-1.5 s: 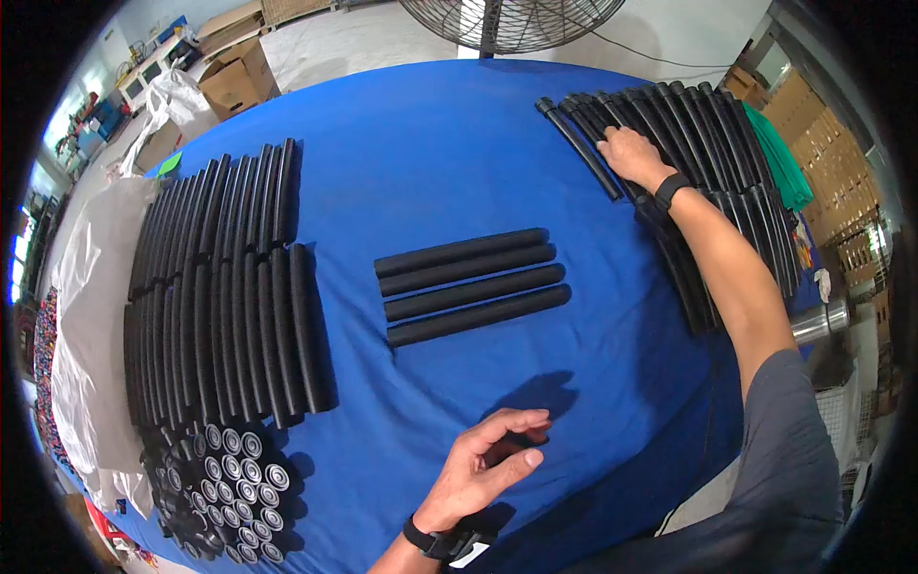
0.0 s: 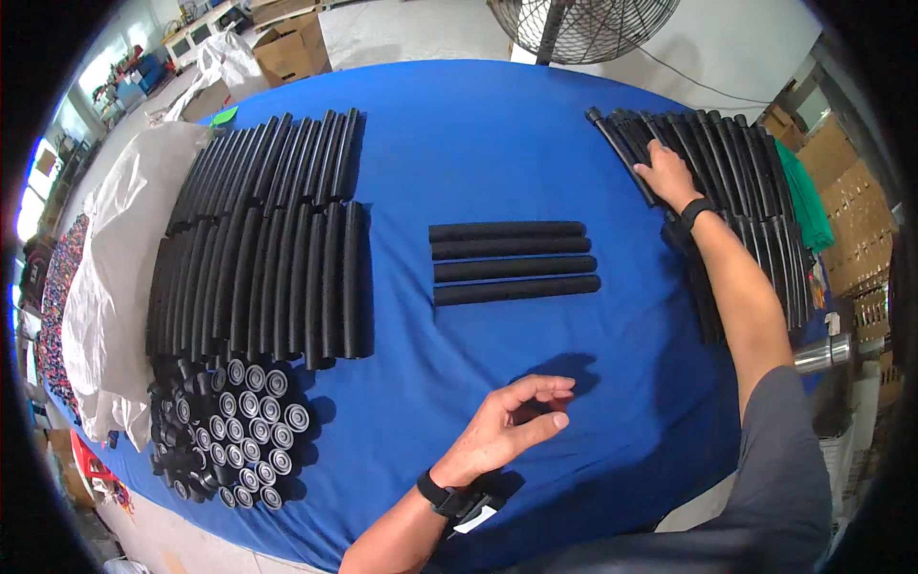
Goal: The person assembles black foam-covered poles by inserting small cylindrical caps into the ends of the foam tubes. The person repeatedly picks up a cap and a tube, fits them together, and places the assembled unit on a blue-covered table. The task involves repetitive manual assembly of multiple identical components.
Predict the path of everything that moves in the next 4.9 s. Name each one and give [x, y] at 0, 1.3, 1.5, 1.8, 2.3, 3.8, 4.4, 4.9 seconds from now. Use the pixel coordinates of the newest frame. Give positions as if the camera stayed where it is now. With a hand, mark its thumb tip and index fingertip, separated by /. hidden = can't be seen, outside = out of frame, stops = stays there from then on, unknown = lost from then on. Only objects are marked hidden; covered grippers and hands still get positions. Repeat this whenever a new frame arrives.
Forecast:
black foam-covered tube: [518, 290] [518, 290] [518, 290] [518, 290] [518, 290] [548, 406] [604, 381] [606, 470]
small black cylindrical cap: [297, 418] [297, 418] [297, 418] [297, 418] [297, 418] [295, 418] [406, 460] [535, 486]
left hand: [565, 421]/[570, 384] [566, 420]/[572, 386] [565, 422]/[571, 386] [566, 423]/[572, 387] [565, 423]/[573, 385] [309, 417]/[316, 398] [529, 366]/[540, 345] [574, 496]/[607, 452]
right hand: [639, 167]/[654, 151] [632, 174]/[645, 168] [630, 170]/[640, 170] [626, 171]/[644, 171] [623, 175]/[641, 171] [579, 426]/[584, 406] [620, 411]/[613, 398] [608, 478]/[628, 449]

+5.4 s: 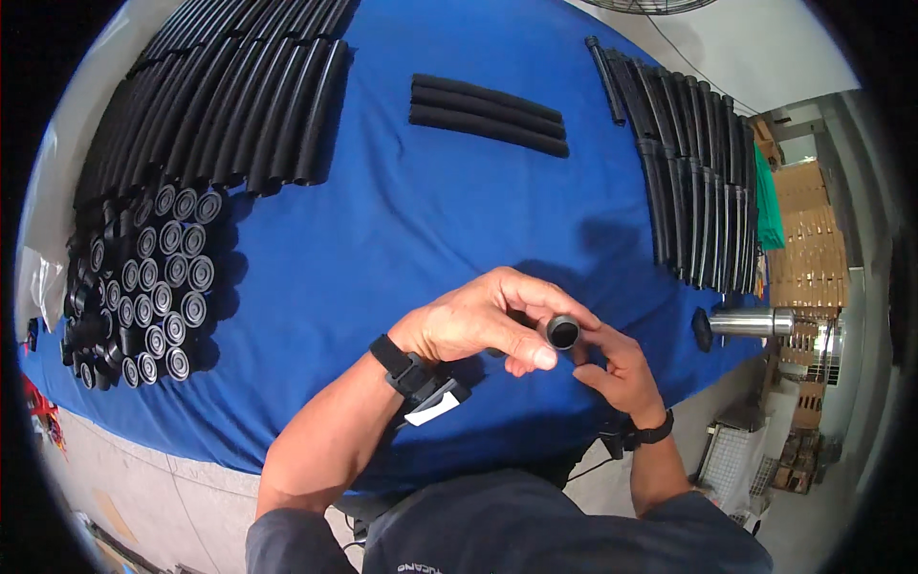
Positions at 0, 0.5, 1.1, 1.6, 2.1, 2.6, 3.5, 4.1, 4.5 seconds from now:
black foam-covered tube: [577, 342] [576, 317] [607, 305] [590, 366] [572, 374] [542, 380] [580, 363] [592, 360] [596, 321]
small black cylindrical cap: [501, 340] hidden hidden hidden hidden hidden hidden hidden [543, 330]
left hand: [551, 368]/[588, 326] [560, 296]/[579, 272] [537, 338]/[525, 308] [544, 399]/[536, 357] [567, 402]/[575, 356] [540, 405]/[501, 371] [355, 489]/[349, 497] [520, 393]/[555, 319] [583, 322]/[600, 287]
right hand: [574, 376]/[574, 342] [582, 359]/[585, 331] [695, 308]/[679, 275] [656, 335]/[635, 283] [579, 392]/[573, 369] [569, 385]/[558, 354] [587, 377]/[581, 355] [581, 381]/[580, 359] [575, 354]/[581, 325]

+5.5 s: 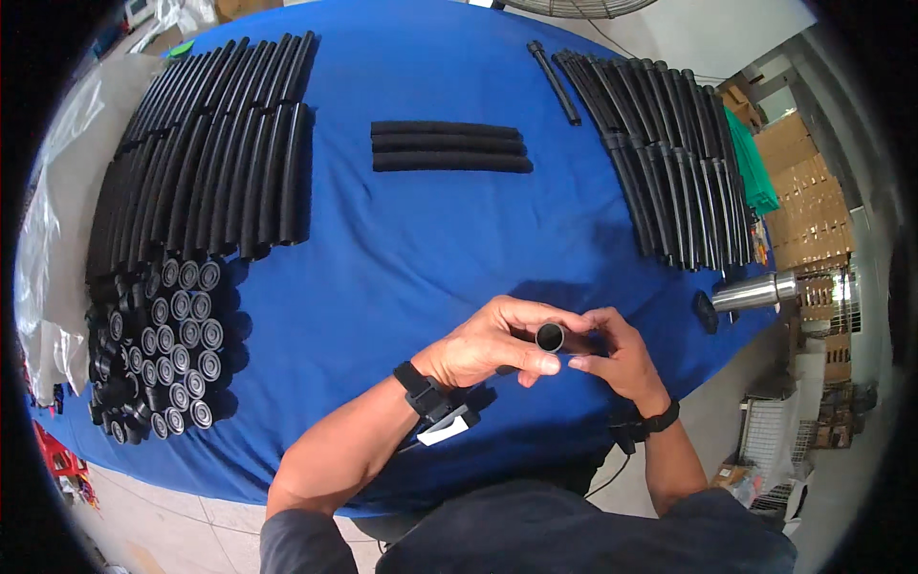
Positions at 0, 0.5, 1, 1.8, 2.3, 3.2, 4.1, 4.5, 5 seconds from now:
black foam-covered tube: [572, 342] [586, 309] [575, 334] [572, 339] [518, 356] [501, 340] [490, 336] [496, 313] [500, 327]
small black cylindrical cap: [509, 362] [512, 298] [499, 291] [476, 277] [462, 270] [454, 268] [440, 263] [447, 240] [452, 254]
left hand: [554, 368]/[582, 325] [502, 279]/[531, 248] [476, 243]/[514, 276] [440, 230]/[493, 262] [423, 218]/[484, 241] [431, 223]/[466, 262] [407, 216]/[454, 247] [426, 203]/[465, 232] [445, 208]/[471, 232]
right hand: [574, 363]/[580, 321] [584, 346]/[581, 330] [572, 359]/[574, 342] [577, 366]/[569, 347] [541, 378]/[515, 373] [523, 385]/[521, 347] [510, 393]/[506, 349] [528, 366]/[528, 324] [519, 389]/[509, 362]

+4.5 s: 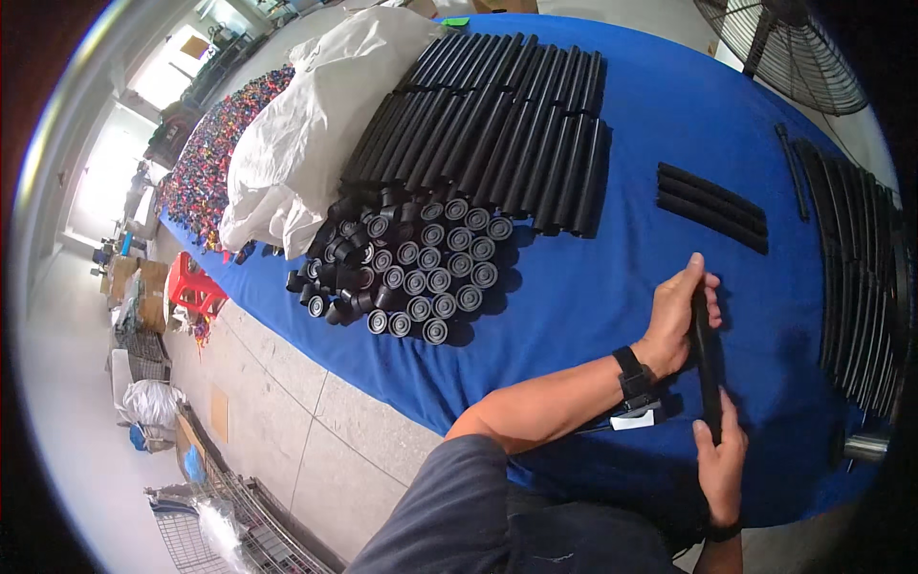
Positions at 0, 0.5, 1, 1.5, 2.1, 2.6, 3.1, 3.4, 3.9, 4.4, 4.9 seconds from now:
black foam-covered tube: [707, 362] [705, 374] [713, 368] [725, 389] [723, 401] [711, 386] [715, 402] [710, 397] [716, 406] [710, 390] [822, 292]
small black cylindrical cap: [697, 286] [698, 299] [706, 294] [711, 313] [697, 312] [690, 308] [686, 305] [685, 306] [685, 306] [690, 315] [816, 248]
left hand: [692, 249]/[711, 285] [705, 259]/[715, 287] [715, 261]/[720, 286] [736, 326]/[730, 322] [726, 323]/[719, 320] [719, 306]/[714, 318] [713, 297]/[709, 307] [713, 298]/[708, 310] [713, 299]/[709, 311] [719, 306]/[710, 322] [728, 310]/[733, 314]
right hand: [706, 417]/[722, 383] [692, 432]/[694, 408] [705, 424]/[714, 402] [714, 443]/[720, 414] [725, 441]/[703, 431] [698, 444]/[695, 422] [727, 433]/[697, 427] [716, 432]/[701, 424] [728, 426]/[701, 442] [702, 435]/[712, 428] [813, 321]/[823, 324]

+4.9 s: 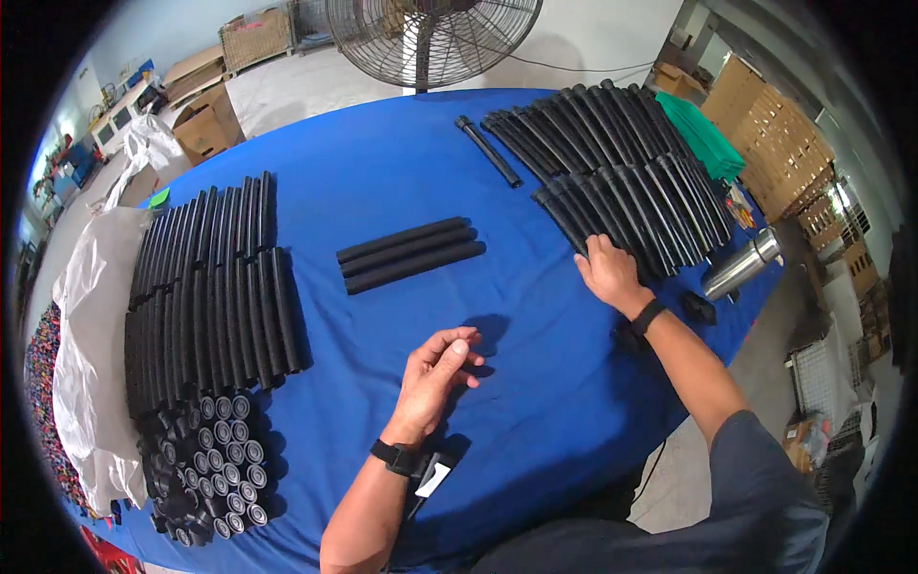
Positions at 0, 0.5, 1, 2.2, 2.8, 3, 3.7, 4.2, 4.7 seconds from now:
black foam-covered tube: [416, 265] [416, 265] [416, 265] [415, 302] [514, 371] [508, 372] [505, 369] [512, 367] [500, 368]
small black cylindrical cap: hidden hidden hidden hidden hidden hidden [170, 494] [275, 413] [420, 351]
left hand: [460, 340]/[476, 333] [470, 349]/[479, 340] [476, 348]/[484, 340] [496, 361]/[494, 386] [490, 374]/[488, 381] [403, 391]/[402, 396] [188, 492]/[174, 504] [243, 402]/[269, 393] [408, 324]/[417, 321]
right hand: [580, 257]/[593, 251] [578, 255]/[584, 238] [578, 255]/[589, 234] [451, 300]/[436, 262] [532, 387]/[539, 365] [529, 386]/[536, 365] [527, 386]/[536, 365] [532, 383]/[540, 362] [527, 390]/[534, 366]

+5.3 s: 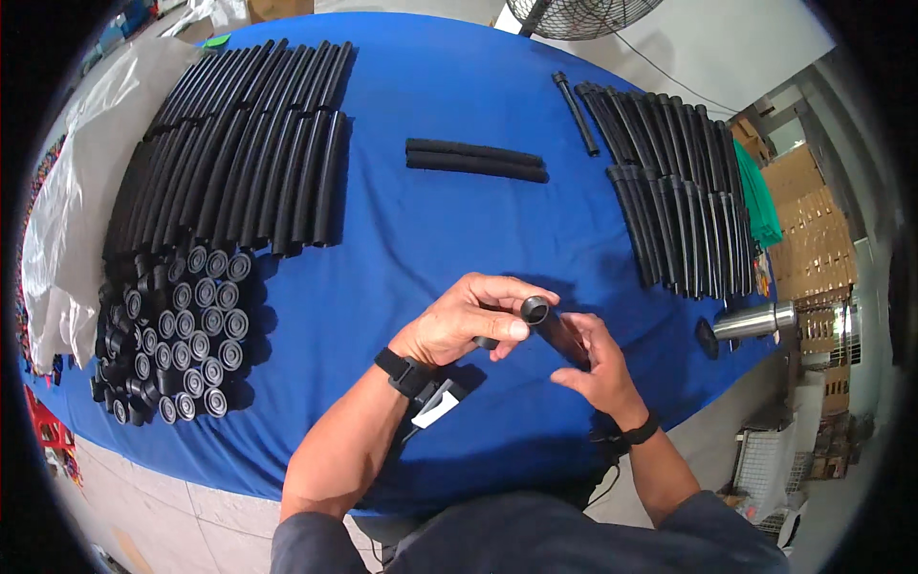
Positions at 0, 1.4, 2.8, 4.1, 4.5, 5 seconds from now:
black foam-covered tube: [559, 336] [557, 311] [551, 322] [558, 319] [584, 329] [555, 353]
small black cylindrical cap: [486, 340] [499, 339] [491, 328] [488, 320] [496, 282] [485, 277]
left hand: [524, 331]/[551, 297] [544, 329]/[556, 294] [525, 297]/[545, 272] [509, 286]/[533, 261] [478, 245]/[506, 262] [458, 239]/[496, 252]
right hand: [553, 363]/[564, 325] [563, 365]/[585, 328] [555, 364]/[560, 318] [559, 357]/[569, 332] [592, 354]/[585, 344] [576, 377]/[561, 368]

